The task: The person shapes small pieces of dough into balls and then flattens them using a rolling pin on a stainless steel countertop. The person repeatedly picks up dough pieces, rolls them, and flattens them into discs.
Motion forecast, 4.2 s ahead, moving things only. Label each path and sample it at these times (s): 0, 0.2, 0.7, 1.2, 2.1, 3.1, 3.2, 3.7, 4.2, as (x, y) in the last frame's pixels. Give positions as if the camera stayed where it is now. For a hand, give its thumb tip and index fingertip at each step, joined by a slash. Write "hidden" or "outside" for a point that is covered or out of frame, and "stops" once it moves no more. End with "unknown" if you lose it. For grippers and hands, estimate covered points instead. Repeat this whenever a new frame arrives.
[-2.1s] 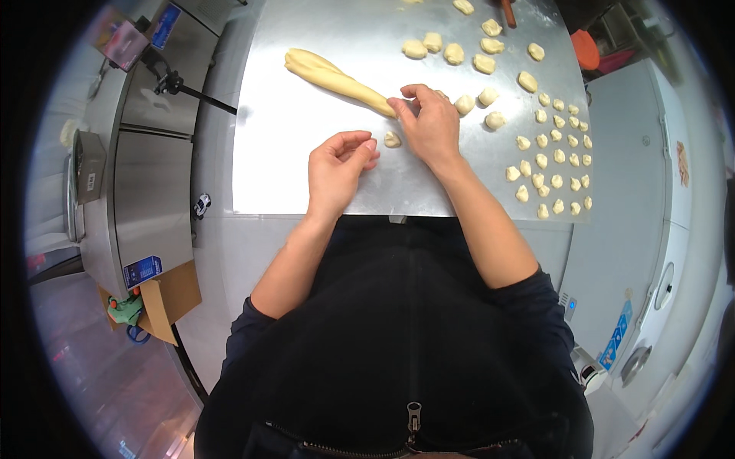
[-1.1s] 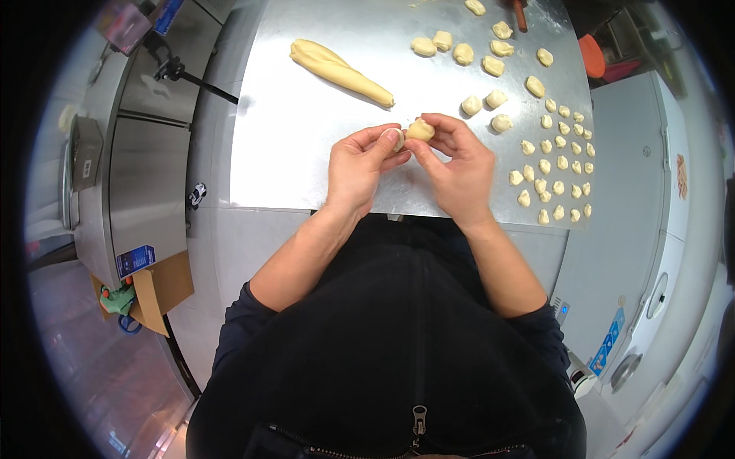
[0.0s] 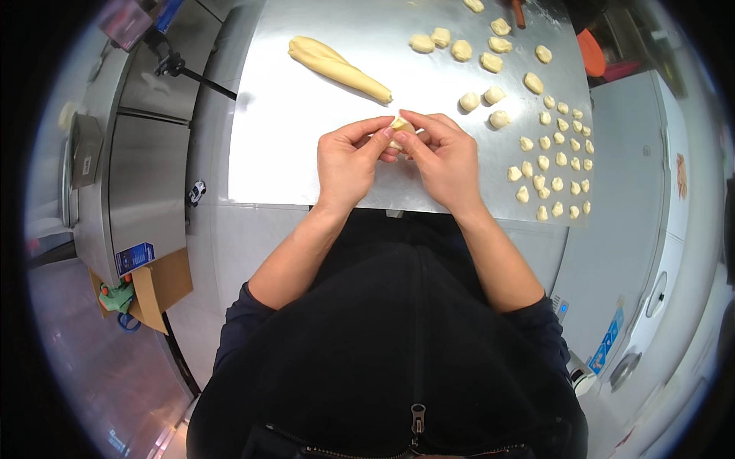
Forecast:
small pale dough ball: (399, 130) (402, 136) (417, 136) (440, 151) (485, 135) stops
small pale dough ball: (514, 173) (514, 173) (514, 173) (514, 173) (365, 143) (365, 139) (353, 127) (359, 133) (385, 140)
small yellow dough piece: hidden hidden hidden hidden hidden (368, 138) (356, 126) (361, 132) (386, 141)
left hand: (394, 133)/(394, 119) (399, 140)/(400, 124) (404, 151)/(410, 136) (399, 141)/(394, 95) (359, 140)/(360, 130) (359, 132)/(369, 130) (347, 126)/(356, 121) (351, 131)/(356, 122) (379, 141)/(383, 127)
right hand: (398, 133)/(398, 116) (398, 141)/(401, 124) (420, 141)/(420, 115) (443, 165)/(449, 153) (374, 99)/(387, 81) (376, 142)/(378, 121) (383, 99)/(391, 83) (405, 122)/(405, 118) (394, 132)/(393, 126)

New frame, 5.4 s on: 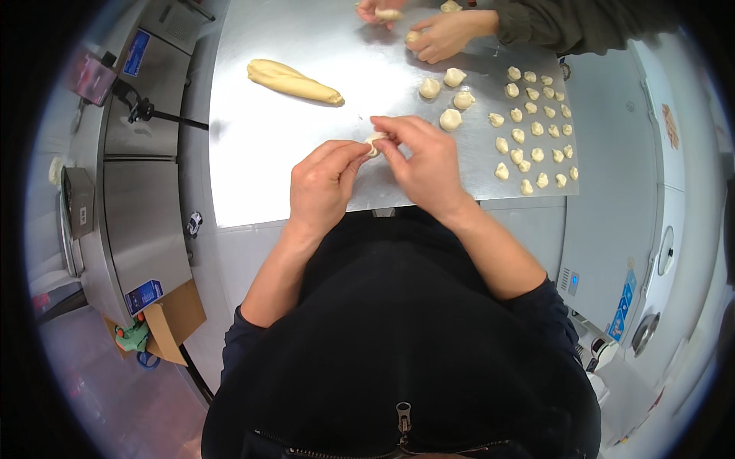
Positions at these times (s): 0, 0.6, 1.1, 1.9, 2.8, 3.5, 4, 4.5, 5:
small pale dough ball: (376, 142) (489, 85) stops
small pale dough ball: (496, 119) (493, 119) (333, 154) (345, 139) (360, 134) (369, 138) (399, 52) (423, 51) (423, 51)
small pale dough ball: (512, 90) (512, 90) (512, 90) (512, 90) (512, 90) (512, 90) (512, 90) (418, 111) (325, 145)
small yellow dough piece: hidden hidden hidden (387, 115) (361, 141) hidden hidden hidden hidden
left hand: (360, 154)/(363, 139) (347, 143)/(373, 140) (325, 144)/(330, 136) (341, 134)/(346, 128) (355, 137)/(352, 121) (358, 150)/(359, 137) (267, 121)/(310, 96) (363, 150)/(370, 143) (309, 143)/(317, 136)
right hand: (381, 143)/(374, 125) (497, 108)/(502, 99) (344, 103)/(355, 91) (381, 126)/(384, 100) (362, 126)/(360, 119) (374, 136)/(369, 113) (416, 63)/(415, 46) (433, 101)/(434, 100) (329, 104)/(331, 85)

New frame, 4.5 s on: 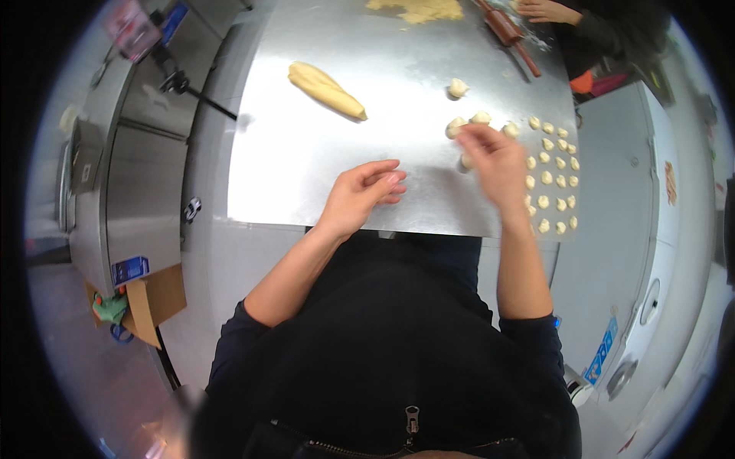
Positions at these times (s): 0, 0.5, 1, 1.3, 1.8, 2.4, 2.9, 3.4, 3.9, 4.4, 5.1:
small pale dough ball: (443, 145) (348, 160) (356, 164) (371, 152) (375, 161) (382, 162) (388, 161) (516, 100) stops
small pale dough ball: (534, 123) (534, 123) (534, 123) (534, 123) (534, 123) (534, 123) (534, 123) (532, 121) (346, 157) (339, 160) (362, 148)
small yellow dough piece: hidden hidden (402, 133) (381, 144) (375, 166) hidden hidden hidden hidden hidden hidden
small yellow dough piece: hidden hidden hidden hidden hidden hidden hidden hidden hidden (370, 124) (369, 151)
left hand: (387, 172)/(394, 167) (336, 155)/(343, 150) (355, 161)/(360, 155) (356, 142)/(374, 144) (369, 156)/(368, 145) (379, 165)/(383, 148) (385, 166)/(383, 143) (370, 166)/(385, 157) (343, 150)/(346, 144) (341, 158)/(343, 151) (362, 147)/(359, 134)
right hand: (460, 139)/(460, 137) (359, 121)/(365, 103) (399, 144)/(398, 126) (377, 153)/(382, 134) (377, 155)/(374, 150) (386, 159)/(382, 150) (406, 177)/(400, 156) (529, 118)/(534, 112) (365, 120)/(374, 114) (375, 138)/(367, 119) (370, 158)/(374, 137)

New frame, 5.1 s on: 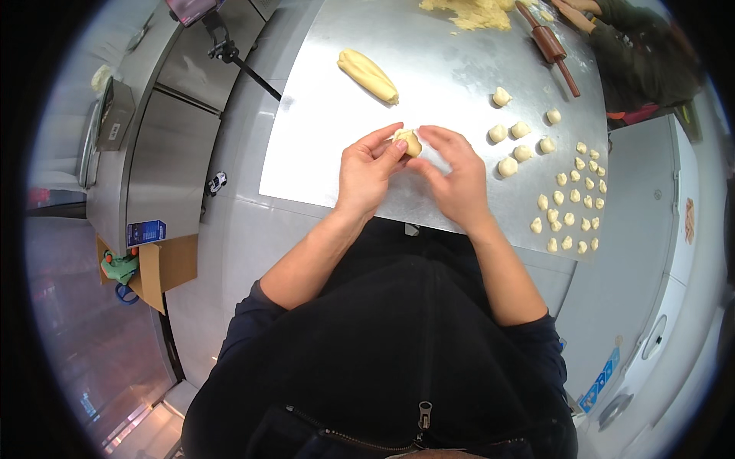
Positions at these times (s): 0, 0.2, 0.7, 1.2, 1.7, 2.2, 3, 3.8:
small pale dough ball: (404, 141) (415, 150) (423, 151) (430, 159) (445, 134) (457, 113) stops
left hand: (405, 140)/(403, 127) (409, 145)/(409, 130) (416, 151)/(423, 136) (415, 168)/(420, 158) (333, 113)/(353, 91) (407, 146)/(416, 131) (527, 230)/(536, 221) (488, 179)/(496, 173)
right hand: (413, 151)/(419, 132) (419, 144)/(414, 140) (426, 145)/(422, 136) (433, 162)/(433, 142) (433, 126)/(444, 116) (531, 214)/(536, 221) (400, 359)/(389, 357) (431, 339)/(423, 341)

